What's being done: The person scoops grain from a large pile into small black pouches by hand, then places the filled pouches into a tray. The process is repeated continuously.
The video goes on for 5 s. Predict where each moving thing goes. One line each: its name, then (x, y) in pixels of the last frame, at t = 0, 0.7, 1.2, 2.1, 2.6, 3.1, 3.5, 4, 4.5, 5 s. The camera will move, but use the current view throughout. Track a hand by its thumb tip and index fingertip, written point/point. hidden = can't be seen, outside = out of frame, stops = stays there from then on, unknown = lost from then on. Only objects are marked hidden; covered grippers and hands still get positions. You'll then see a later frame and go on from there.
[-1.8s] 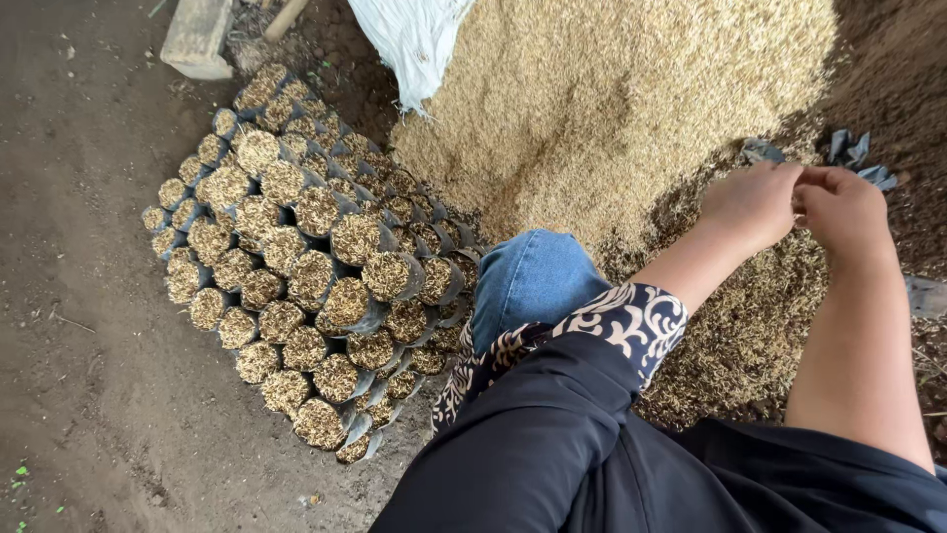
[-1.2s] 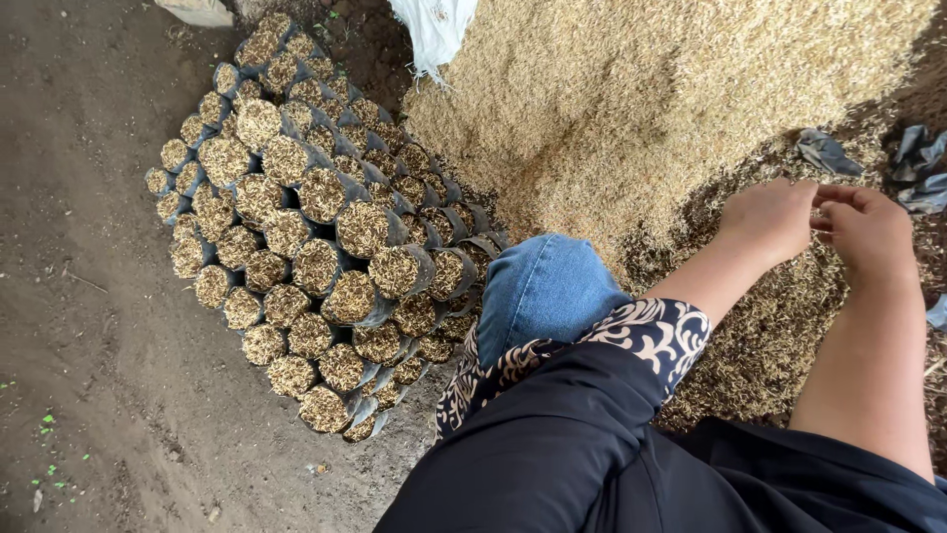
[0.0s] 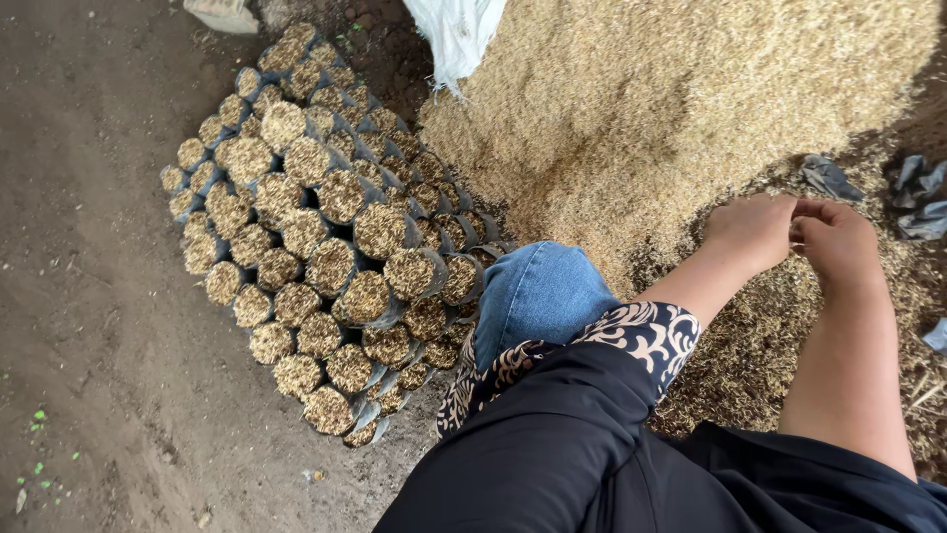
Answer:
small black plastic pouch: (937, 335) (937, 335) (910, 330) (790, 296) (781, 296) (778, 312) (768, 308) (757, 292) (777, 284) (823, 301)
left hand: (782, 232)/(785, 213) (777, 309)/(792, 290) (785, 322)/(792, 308) (781, 297)/(777, 283) (758, 273)/(744, 277) (763, 291)/(770, 282) (739, 267)/(737, 269) (745, 260)/(751, 256) (751, 257)/(743, 252) (786, 325)/(778, 311)
right hand: (797, 220)/(788, 202) (862, 347)/(855, 328) (913, 345)/outside (782, 293)/(774, 300) (785, 286)/(775, 293) (787, 306)/(790, 307) (788, 320)/(798, 307) (760, 304)/(765, 292) (751, 307)/(750, 299) (857, 298)/(835, 288)

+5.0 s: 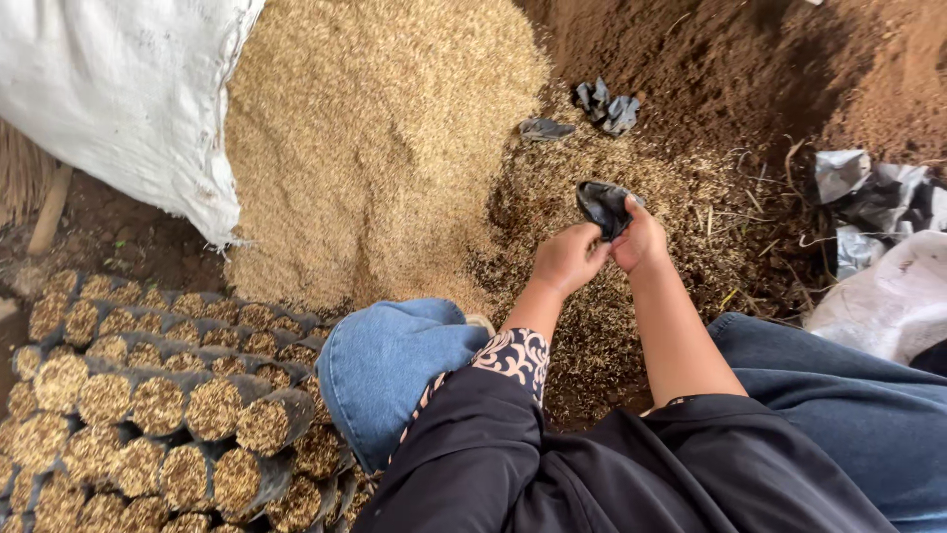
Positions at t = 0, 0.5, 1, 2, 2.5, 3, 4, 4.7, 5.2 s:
small black plastic pouch: (605, 209) (608, 213) (610, 215) (584, 234) (582, 230) (589, 235) (531, 183) (537, 201) (534, 219)
left hand: (603, 240)/(593, 234) (574, 211)/(573, 206) (577, 208)/(573, 206) (571, 212)/(566, 212) (557, 215)/(558, 217) (579, 211)/(578, 207) (510, 178)/(512, 177) (516, 193)/(517, 194) (515, 213)/(512, 212)
right hand: (629, 191)/(616, 193) (623, 187)/(608, 196) (633, 180)/(606, 187) (577, 262)/(568, 236) (610, 198)/(578, 208) (589, 192)/(569, 206) (575, 239)/(557, 226) (582, 212)/(586, 217) (571, 213)/(586, 207)

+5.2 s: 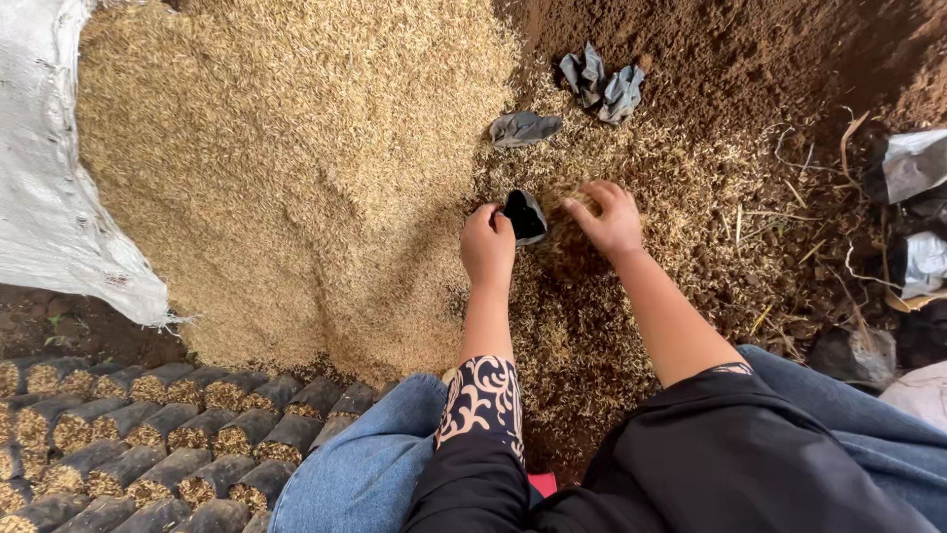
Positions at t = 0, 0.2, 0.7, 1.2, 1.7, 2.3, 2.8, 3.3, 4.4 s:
small black plastic pouch: (522, 218) (516, 222) (517, 222) (545, 233) (562, 235) (563, 232) (560, 245) (550, 235) (559, 236)
left hand: (499, 216)/(496, 210) (490, 218)/(486, 212) (494, 218)/(494, 214) (520, 227)/(518, 220) (541, 214)/(541, 214) (542, 232)/(537, 218) (546, 225)/(532, 216) (553, 251)/(538, 269) (544, 247)/(540, 255)
right hand: (565, 204)/(582, 187) (551, 162)/(577, 137) (572, 243)/(585, 213) (585, 229)/(574, 215) (576, 180)/(574, 176) (586, 221)/(591, 210) (595, 252)/(592, 227) (580, 218)/(569, 191) (588, 290)/(594, 245)

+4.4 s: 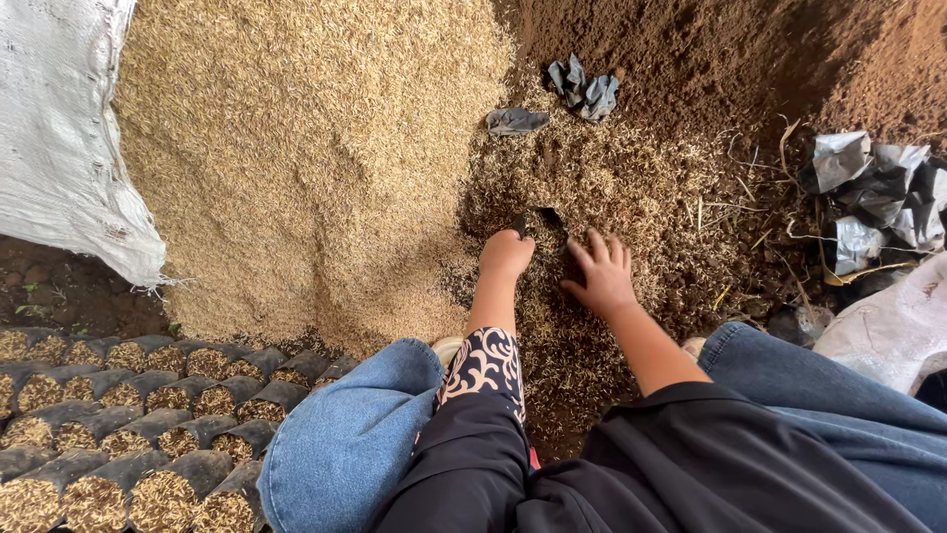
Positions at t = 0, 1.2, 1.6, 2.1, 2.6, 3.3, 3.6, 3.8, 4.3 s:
small black plastic pouch: (542, 232) (537, 230) (550, 238) (568, 249) (556, 241) (562, 244) (547, 244) (546, 240) (557, 242)
left hand: (527, 242)/(523, 251) (530, 245)/(524, 258) (539, 243)/(529, 249) (578, 272)/(573, 270) (552, 254)/(547, 259) (545, 226)/(539, 231) (542, 270)/(531, 275) (533, 237)/(520, 226) (535, 239)/(533, 243)
right hand: (567, 285)/(572, 244) (550, 221)/(566, 200) (572, 221)/(564, 221) (592, 291)/(581, 262) (570, 280)/(566, 258) (569, 265)/(577, 262) (574, 238)/(573, 219) (569, 234)/(573, 220) (564, 282)/(546, 242)

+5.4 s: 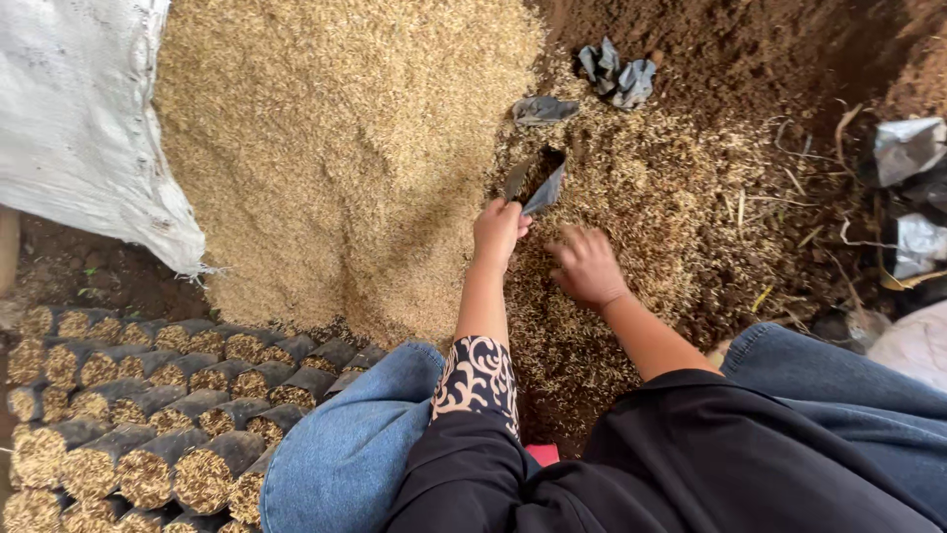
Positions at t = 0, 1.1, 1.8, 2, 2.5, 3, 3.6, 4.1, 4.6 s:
small black plastic pouch: (539, 181) (562, 223) (570, 217) (568, 219) (565, 216) (559, 211) (558, 217) stops
left hand: (515, 205)/(523, 207) (560, 236)/(547, 245) (547, 212)/(542, 222) (544, 211)/(534, 216) (549, 218)/(538, 227) (548, 220)/(538, 226) (545, 219)/(532, 229) (545, 223)/(536, 233) (545, 227)/(542, 236)
right hand: (553, 272)/(552, 245) (633, 172)/(630, 180) (588, 211)/(600, 202) (590, 222)/(597, 225) (608, 232)/(597, 214) (588, 201)/(572, 194) (592, 244)/(592, 203) (562, 207)/(551, 194) (558, 225)/(548, 218)

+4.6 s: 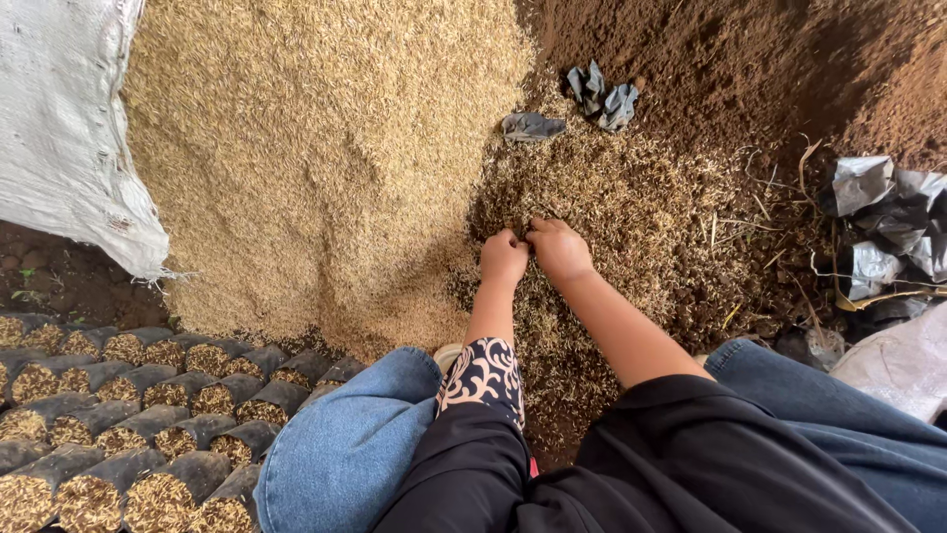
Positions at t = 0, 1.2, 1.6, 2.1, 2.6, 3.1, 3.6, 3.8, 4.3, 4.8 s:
left hand: (526, 242)/(522, 250) (531, 240)/(522, 245) (530, 245)/(520, 256) (524, 240)/(513, 257) (526, 238)/(522, 252) (527, 242)/(521, 251) (526, 225)/(511, 220) (526, 224)/(513, 221) (531, 224)/(523, 221) (539, 247)/(514, 235)
right hand: (539, 240)/(529, 233) (575, 213)/(558, 193) (547, 248)/(536, 234) (555, 215)/(537, 188) (553, 225)/(540, 214) (542, 267)/(538, 232) (566, 230)/(570, 223) (555, 231)/(565, 226) (540, 221)/(545, 214) (543, 244)/(565, 227)

